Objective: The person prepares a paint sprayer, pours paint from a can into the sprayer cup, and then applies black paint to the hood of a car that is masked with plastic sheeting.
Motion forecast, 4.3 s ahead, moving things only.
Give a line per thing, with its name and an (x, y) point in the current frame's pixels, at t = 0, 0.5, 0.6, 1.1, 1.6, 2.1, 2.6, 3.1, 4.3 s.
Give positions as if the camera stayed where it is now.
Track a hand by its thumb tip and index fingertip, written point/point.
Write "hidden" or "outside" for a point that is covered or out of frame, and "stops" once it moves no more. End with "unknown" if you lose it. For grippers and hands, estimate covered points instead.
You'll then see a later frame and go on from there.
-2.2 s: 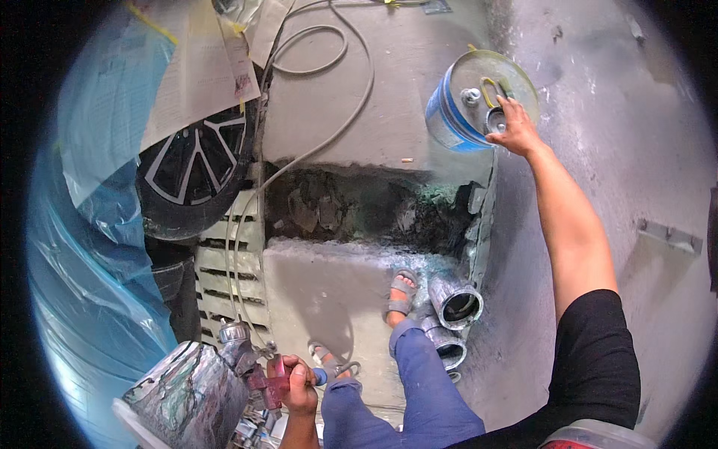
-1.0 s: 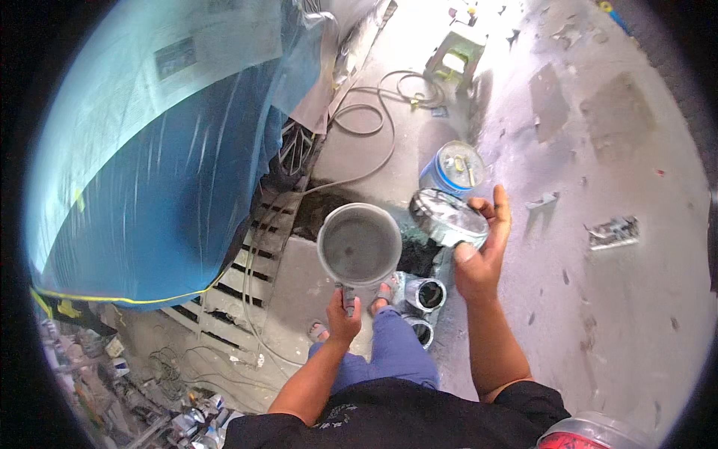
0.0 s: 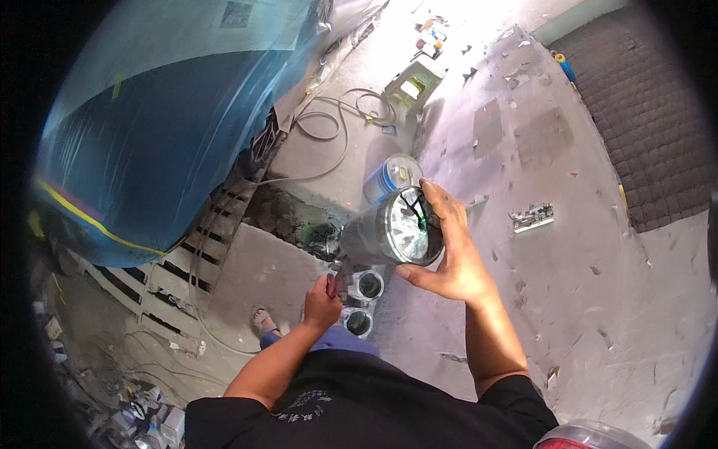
paint spray gun with cup: (357, 247) (364, 250) (365, 249) (369, 256) (377, 259) (378, 258) (376, 253) (373, 256) (303, 317)
round spray cup lid: (414, 226) (416, 230) (417, 230) (422, 245) (432, 253) (434, 250) (445, 238) (435, 240) (331, 271)
left hand: (331, 289)/(329, 289) (337, 291)/(333, 292) (338, 292)/(333, 293) (339, 296)/(334, 295) (344, 302)/(338, 299) (342, 303)/(338, 300) (339, 295)/(330, 291) (339, 299)/(331, 292) (301, 314)/(303, 299)
right hand: (407, 269)/(427, 185) (405, 273)/(418, 184) (401, 266)/(426, 183) (410, 288)/(431, 199) (417, 282)/(445, 204) (420, 286)/(445, 199) (410, 246)/(467, 200) (403, 264)/(450, 195) (523, 294)/(454, 208)

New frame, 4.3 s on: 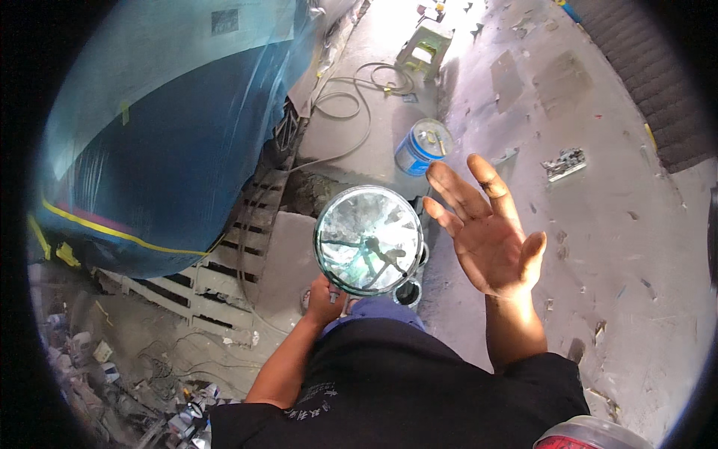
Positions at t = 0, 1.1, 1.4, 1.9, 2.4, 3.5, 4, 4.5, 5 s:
paint spray gun with cup: (346, 290) (341, 314) (342, 312) (336, 330) (343, 302) (366, 241) (368, 209) (411, 249) (423, 286)
round spray cup lid: (368, 240) (356, 265) (360, 262) (360, 284) (364, 256) (391, 196) (375, 148) (462, 207) (464, 260)
long gray air hose: (242, 281) (243, 279) (241, 279) (240, 278) (239, 280) (233, 290) (248, 298) (227, 294) (239, 317)
left hand: (344, 287)/(343, 272) (345, 303)/(345, 289) (343, 302)/(343, 288) (344, 303)/(345, 288) (339, 298)/(337, 283) (353, 279)/(346, 274) (379, 268)/(371, 260) (366, 328)/(370, 300) (265, 355)/(261, 339)
right hand: (554, 236)/(472, 155) (547, 209)/(466, 170) (553, 221)/(465, 169) (543, 237)/(440, 177) (445, 284)/(417, 168) (472, 208)/(469, 161) (370, 292)/(411, 231) (374, 285)/(405, 261) (387, 307)/(399, 308)

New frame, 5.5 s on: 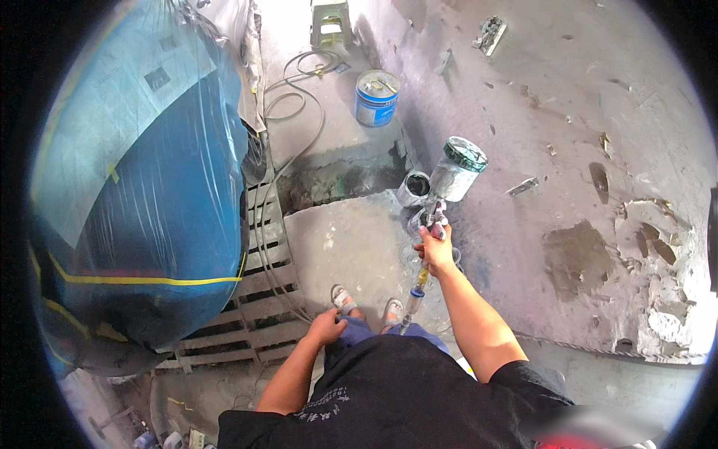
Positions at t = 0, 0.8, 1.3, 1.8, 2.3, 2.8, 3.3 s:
round spray cup lid: (466, 154) (460, 155) (457, 154) (456, 156) (464, 148) (452, 137) (464, 145)
long gray air hose: (292, 305) (298, 290) (297, 293) (295, 299) (298, 314) (322, 347) (339, 348)
left hand: (346, 322)/(339, 311) (428, 229)/(428, 219) (426, 227)/(424, 215) (365, 291)/(358, 283) (356, 318)/(350, 312) (358, 346)/(349, 340) (369, 361)/(360, 357)
right hand: (420, 228)/(436, 220) (422, 243)/(431, 227) (419, 242)/(429, 225) (417, 236)/(429, 229) (420, 236)/(431, 227) (429, 224)/(436, 211) (439, 230)/(451, 216)

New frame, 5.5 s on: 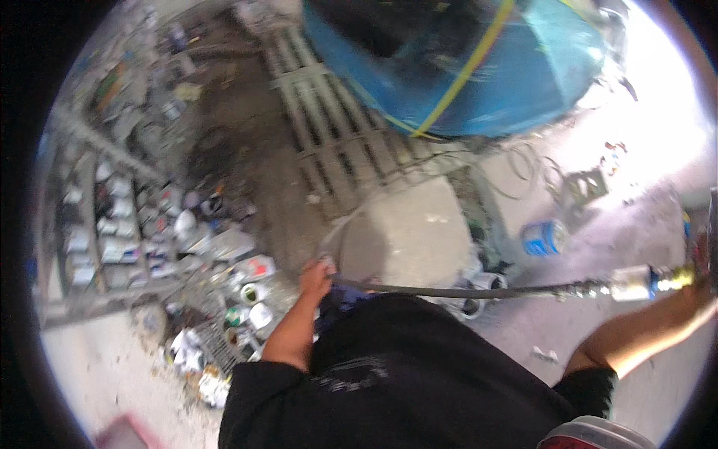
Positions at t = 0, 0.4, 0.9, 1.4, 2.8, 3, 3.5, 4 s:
paint spray gun with cup: (705, 275) (709, 226) (639, 130) (658, 245) (525, 277) (496, 262) (463, 267) (458, 273)
round spray cup lid: hidden hidden hidden hidden (552, 317) (515, 300) (478, 292) (467, 294)
long gray air hose: (381, 287) (362, 318) (236, 298) (268, 203) (383, 196) (447, 197) (413, 215) (404, 215)
left hand: (327, 280)/(327, 268) (276, 295)/(274, 295) (195, 286)/(194, 285) (239, 175)/(237, 169) (326, 155)/(327, 142) (309, 153)/(308, 144) (299, 210)/(291, 204) (311, 205)/(300, 199)

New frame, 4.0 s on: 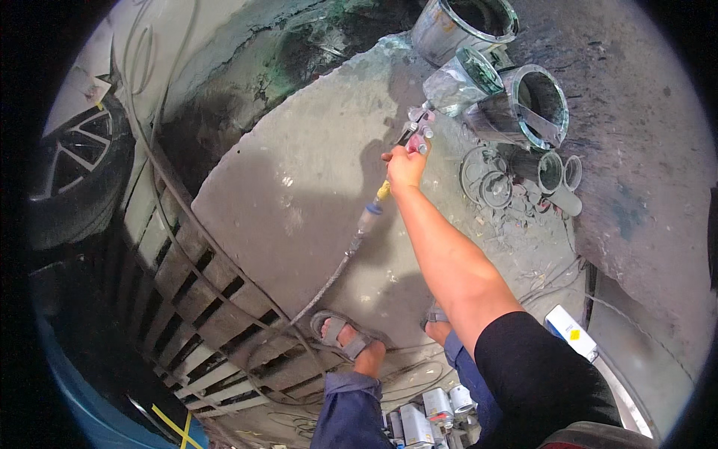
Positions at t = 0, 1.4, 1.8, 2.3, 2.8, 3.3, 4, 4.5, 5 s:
paint spray gun with cup: (432, 107) (443, 90) (443, 90) (443, 90) hidden hidden hidden hidden hidden
long gray air hose: (309, 306) (358, 410) stops
white paper paint strainer: hidden (520, 359) (520, 359) (520, 359) (520, 359) (520, 359) (525, 355) (496, 399) (487, 398)
left hand: (349, 411)/(343, 410) outside/(303, 430) outside/(320, 419) (480, 436)/(500, 394) (576, 357)/(579, 351) (523, 336)/(525, 325) (525, 335)/(525, 331) (499, 386)/(498, 382) (527, 370)/(527, 362)
right hand: (397, 150)/(415, 135) outside/(446, 426) outside outside/(460, 436) (480, 431)/(473, 419) (482, 416)/(474, 406) (479, 421)/(470, 407) (473, 432)/(463, 419) (462, 433)/(455, 421)

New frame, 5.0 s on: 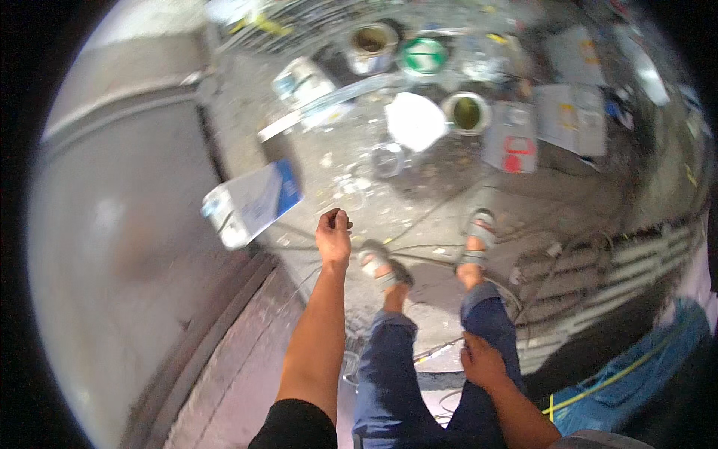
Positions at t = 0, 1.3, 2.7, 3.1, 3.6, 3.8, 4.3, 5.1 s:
white and blue Belco Plus can: (251, 203) (251, 203) (270, 324) (366, 322) (407, 274) (407, 268) (409, 258) (401, 258)
left hand: (340, 211)/(341, 210) (217, 242)/(213, 239) (264, 370)/(253, 375) (337, 391)/(324, 391) (368, 305)/(358, 298) (365, 285)/(353, 274) (366, 253)/(359, 246) (357, 245)/(354, 243)
right hand: (463, 353)/(466, 334) (445, 354)/(448, 338) (420, 313)/(421, 303) (430, 273)/(436, 265) (455, 280)/(469, 271) (454, 283)/(469, 275) (450, 284)/(471, 279) (443, 286)/(465, 282)

